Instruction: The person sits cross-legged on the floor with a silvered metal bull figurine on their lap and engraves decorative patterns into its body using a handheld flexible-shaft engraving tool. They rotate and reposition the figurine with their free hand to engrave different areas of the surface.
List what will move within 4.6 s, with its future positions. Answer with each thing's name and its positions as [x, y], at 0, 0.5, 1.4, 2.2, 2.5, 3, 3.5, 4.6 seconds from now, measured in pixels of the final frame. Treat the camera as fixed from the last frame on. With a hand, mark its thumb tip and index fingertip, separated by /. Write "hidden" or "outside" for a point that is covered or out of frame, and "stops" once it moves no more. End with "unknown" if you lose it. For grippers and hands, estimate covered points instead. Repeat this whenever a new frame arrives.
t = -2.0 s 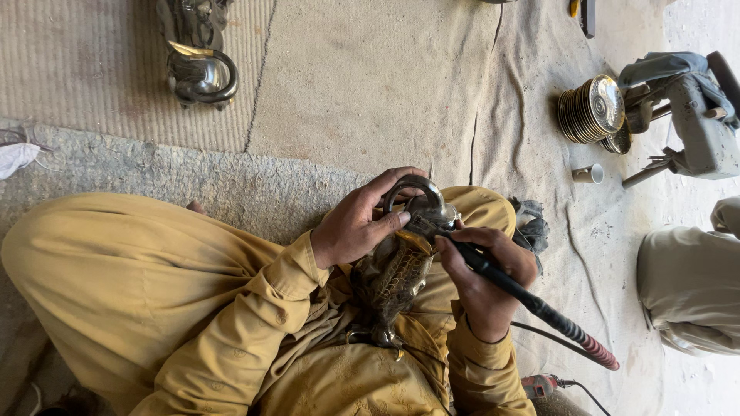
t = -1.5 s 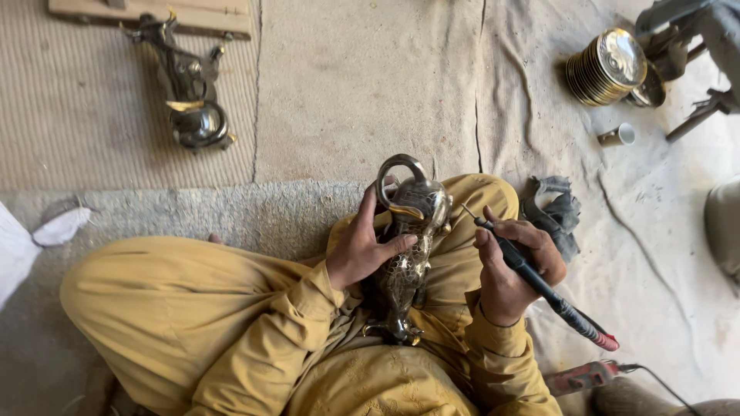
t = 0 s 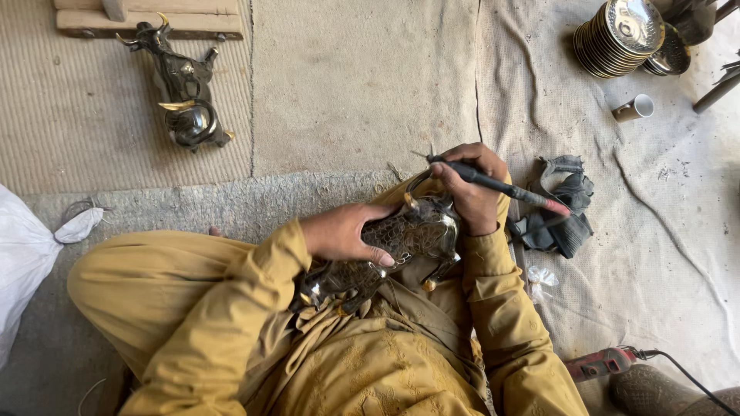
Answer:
engraved metal bull figurine: [382, 248] [382, 242] [423, 252] [447, 192] [430, 195] [423, 196] [391, 209] [396, 221]
black and red flexible-shaft engraving tool: [497, 185] [499, 183] [562, 215] [574, 200] [557, 218] [548, 209] [533, 274] [502, 303]
left hand: [391, 267]/[403, 223] [325, 268]/[289, 236] [342, 250]/[342, 251] [391, 139]/[390, 138] [374, 132]/[371, 133] [360, 133]/[350, 125] [342, 128]/[334, 145] [339, 161]/[324, 175]
right hand: [436, 164]/[449, 160] [444, 158]/[456, 154] [518, 177]/[532, 183] [553, 170]/[555, 184] [523, 177]/[541, 180] [513, 172]/[525, 178] [483, 235]/[498, 238] [454, 258]/[466, 260]

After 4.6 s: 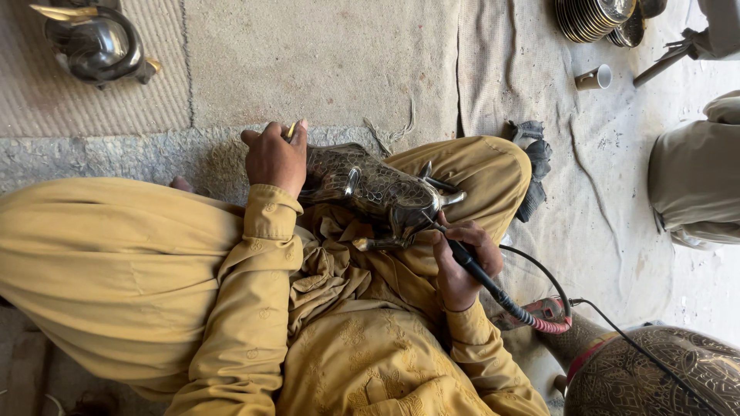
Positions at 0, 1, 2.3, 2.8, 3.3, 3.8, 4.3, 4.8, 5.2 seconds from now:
black and red flexible-shaft engraving tool: [483, 277] [485, 276] [485, 273] [492, 241] [494, 265] [483, 276] stops
left hand: [307, 114]/[285, 129] [306, 115]/[289, 134] [306, 116]/[288, 133] [335, 138]/[329, 110] [346, 211]/[376, 167] [355, 218]/[390, 159] [384, 211]/[408, 162] [390, 215]/[409, 161] [394, 217]/[411, 160]
right hand: [436, 231]/[450, 234] [426, 239]/[440, 239] [427, 237]/[438, 236] [438, 215]/[450, 214] [441, 233]/[455, 233] [437, 233]/[448, 237] [439, 232]/[453, 235] [439, 224]/[453, 229] [431, 232]/[442, 235]

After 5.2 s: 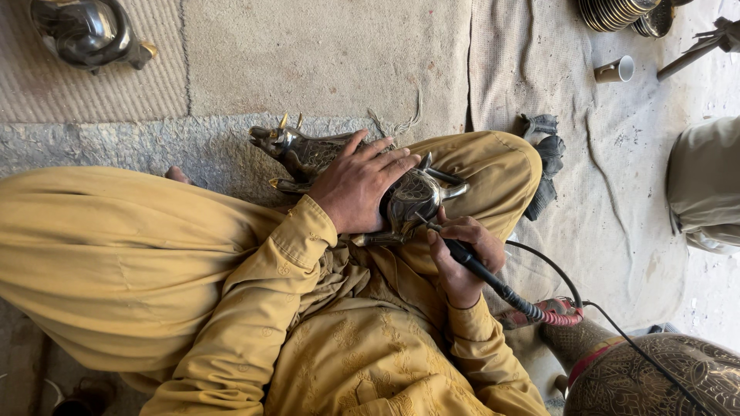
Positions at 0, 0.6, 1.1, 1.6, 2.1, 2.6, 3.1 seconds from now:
black and red flexible-shaft engraving tool: [483, 273] [497, 266] [497, 261] [493, 262] [492, 266] stops
right hand: [433, 231]/[444, 235] [451, 223]/[465, 229] [456, 219]/[468, 224] [447, 220]/[459, 225] [443, 225]/[457, 231] [442, 228]/[456, 234] [439, 229]/[452, 234]

